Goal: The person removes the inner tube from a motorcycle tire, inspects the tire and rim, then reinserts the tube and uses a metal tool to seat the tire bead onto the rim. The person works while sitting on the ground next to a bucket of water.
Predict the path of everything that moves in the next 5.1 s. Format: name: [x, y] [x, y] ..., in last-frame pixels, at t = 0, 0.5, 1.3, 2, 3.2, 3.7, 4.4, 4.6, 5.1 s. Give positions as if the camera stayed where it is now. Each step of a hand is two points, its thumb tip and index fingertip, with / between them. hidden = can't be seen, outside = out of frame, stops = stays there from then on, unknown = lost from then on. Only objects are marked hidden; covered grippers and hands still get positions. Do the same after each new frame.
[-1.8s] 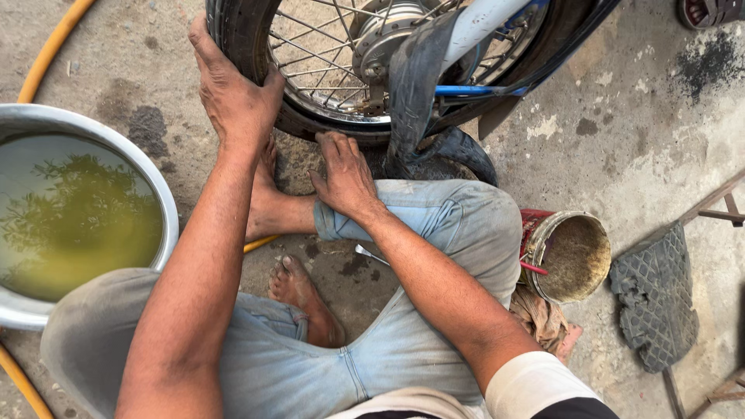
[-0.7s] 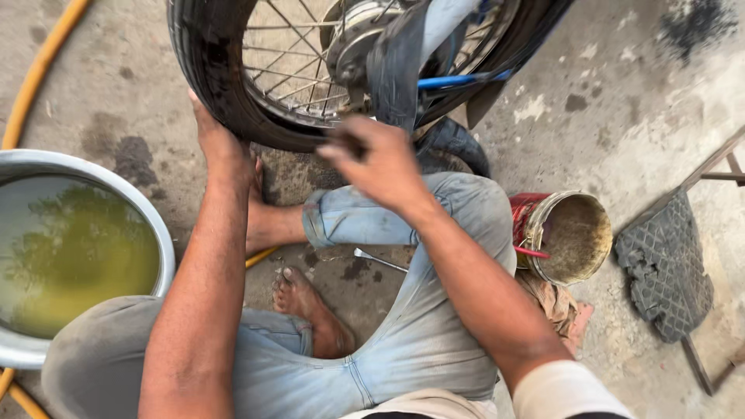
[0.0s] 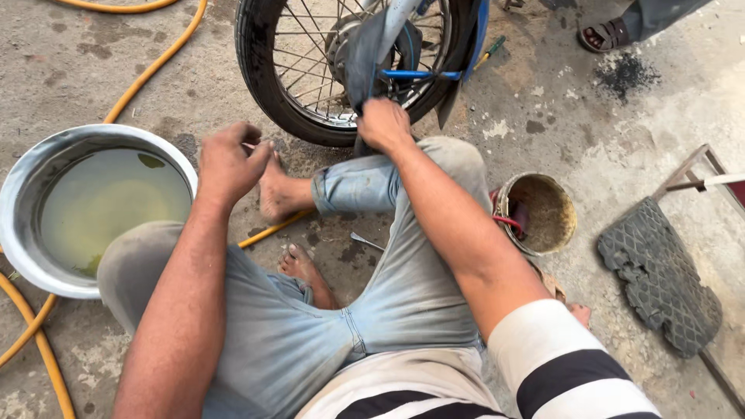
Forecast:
spoked motorcycle wheel with black tire: [343, 61] [343, 61] [343, 61] [336, 102] [327, 117] [317, 105] [348, 116] [355, 112] [349, 110]
black inner tube with blue stripe: [364, 79] [318, 123] [364, 122] [394, 135] [385, 138] [350, 139] [360, 207] stops
left hand: [268, 142]/[256, 133] [331, 133]/[298, 108] [351, 159]/[359, 139] [265, 78]/[243, 67] [275, 144]/[258, 133] [273, 137]/[243, 106] [300, 178]/[304, 166] [319, 175]/[318, 154] [329, 152]/[308, 160]
right hand: [360, 118]/[371, 117] [274, 60]/[278, 66] [381, 56]/[350, 79] [393, 64]/[376, 81] [381, 90]/[373, 84] [374, 100]/[379, 102] [336, 171]/[344, 158] [426, 116]/[398, 125] [403, 123]/[370, 128]

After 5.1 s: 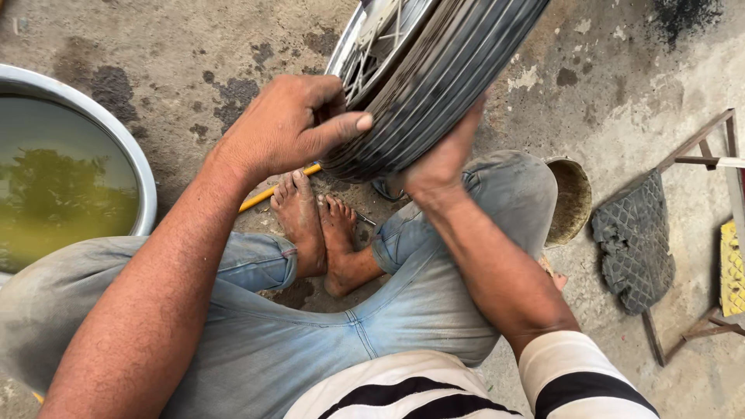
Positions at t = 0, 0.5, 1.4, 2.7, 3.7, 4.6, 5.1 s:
spoked motorcycle wheel with black tire: [425, 76] [425, 82] [424, 73] [433, 64] [450, 60] [441, 61] [438, 64]
left hand: [367, 126]/[325, 123] [357, 102]/[325, 100] [355, 110]/[315, 107] [357, 90]/[327, 98] [372, 101]/[346, 107] [364, 103]/[336, 111] [365, 108]/[329, 103]
right hand: [487, 95]/[423, 78] [441, 98]/[395, 95] [491, 62]/[436, 56] [450, 94]/[408, 86] [490, 83]/[439, 76] [492, 85]/[439, 72] [489, 82]/[429, 76]

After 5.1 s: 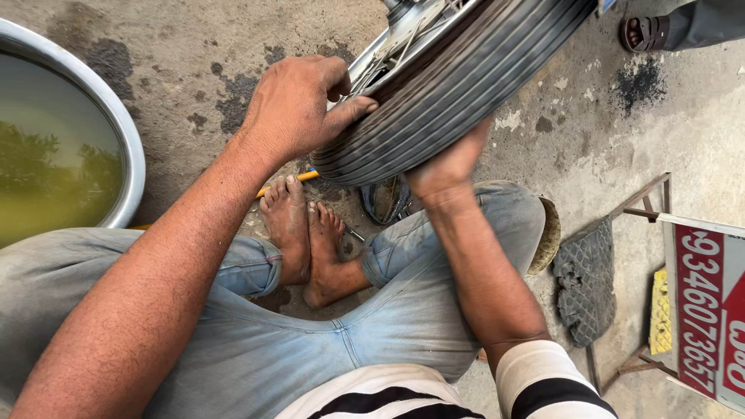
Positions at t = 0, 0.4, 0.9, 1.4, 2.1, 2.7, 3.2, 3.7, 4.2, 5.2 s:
spoked motorcycle wheel with black tire: [448, 79] [446, 78] [447, 79] [454, 74] [445, 59] [444, 67] [457, 55] [453, 46] [451, 41] [458, 63]
left hand: [373, 107]/[336, 95] [362, 105]/[330, 100] [371, 114]/[327, 93] [369, 100]/[327, 95] [359, 101]/[329, 86] [363, 91]/[321, 89] [366, 88]/[323, 86] [367, 94]/[326, 95] [372, 71]/[323, 75] [375, 95]/[325, 77]
right hand: [492, 105]/[435, 89] [471, 111]/[427, 94] [485, 102]/[431, 87] [412, 127]/[385, 116] [471, 98]/[424, 78] [406, 117]/[381, 106] [451, 108]/[408, 90] [469, 94]/[416, 77] [409, 104]/[379, 94] [414, 122]/[386, 113]

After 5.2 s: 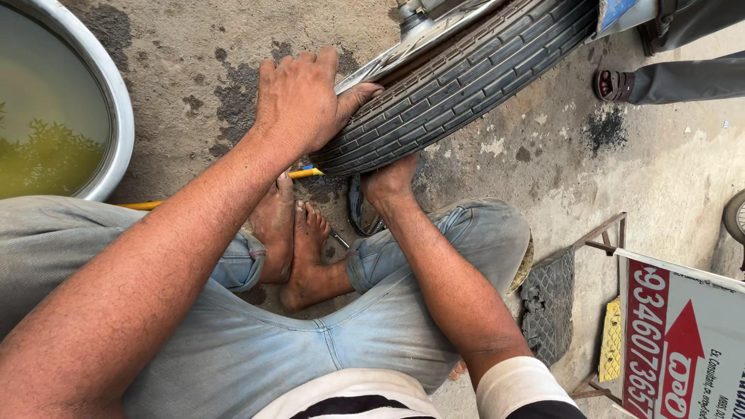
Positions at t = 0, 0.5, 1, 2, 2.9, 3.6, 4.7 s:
spoked motorcycle wheel with black tire: [454, 72] [465, 57] [462, 72] [450, 78] [448, 75] [448, 63] [458, 70]
left hand: [376, 91]/[328, 72] [373, 89]/[329, 87] [376, 101]/[329, 75] [367, 109]/[326, 73] [366, 95]/[319, 69] [368, 89]/[325, 79] [376, 94]/[376, 75]
right hand: [408, 125]/[381, 115] [466, 94]/[424, 76] [460, 109]/[421, 96] [478, 114]/[430, 89] [429, 122]/[389, 105] [434, 103]/[393, 83] [423, 118]/[391, 107]

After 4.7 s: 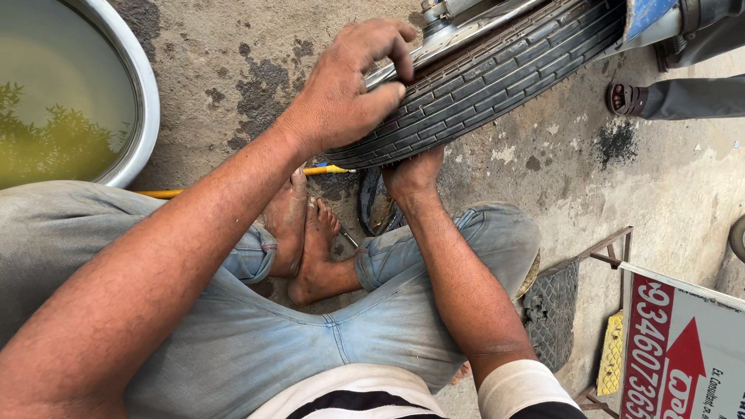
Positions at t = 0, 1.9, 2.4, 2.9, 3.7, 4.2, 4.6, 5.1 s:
spoked motorcycle wheel with black tire: [477, 72] [471, 87] [473, 96] [434, 101] [462, 105] stops
black inner tube with blue stripe: [376, 205] [376, 205] [376, 205] [376, 205] [376, 205] [377, 104] [464, 145] [284, 164]
left hand: [397, 93]/[398, 74] [362, 51]/[354, 4] [355, 61]/[353, 28] [383, 53]/[362, 31] [265, 59]/[226, 12] [388, 95]/[362, 46] [551, 39]/[517, 57] outside
right hand: [439, 119]/[407, 108] [536, 105]/[501, 83] [543, 111]/[515, 93] [537, 98]/[496, 74] [494, 102]/[468, 111] [333, 125]/[335, 97] [344, 161]/[338, 110] [319, 217]/[334, 199]

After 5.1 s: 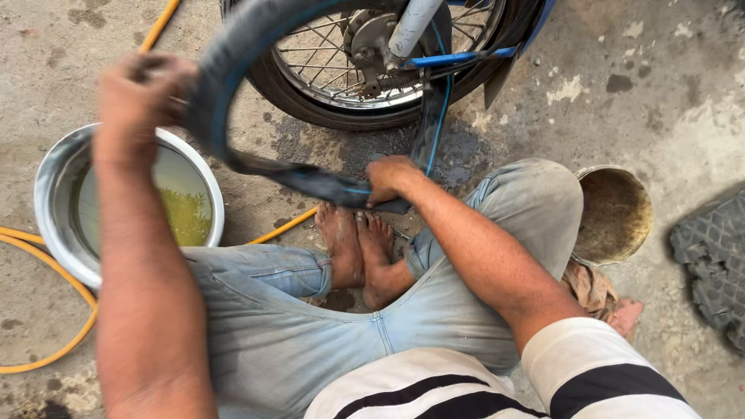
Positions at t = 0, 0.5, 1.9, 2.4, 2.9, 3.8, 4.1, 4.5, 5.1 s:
black inner tube with blue stripe: [279, 172] [322, 106] [302, 133] [292, 136] [320, 111] [373, 112] [375, 114] [379, 116] [332, 10]
left hand: [191, 65]/[179, 54] [198, 7]/[203, 29] unknown
right hand: [369, 210]/[380, 191] [390, 152]/[397, 145] [309, 167]/[315, 133] [303, 176]/[321, 126] [345, 138]/[362, 103] [329, 154]/[345, 105] [327, 148]/[338, 116] [326, 149]/[331, 122] [351, 134]/[347, 124]

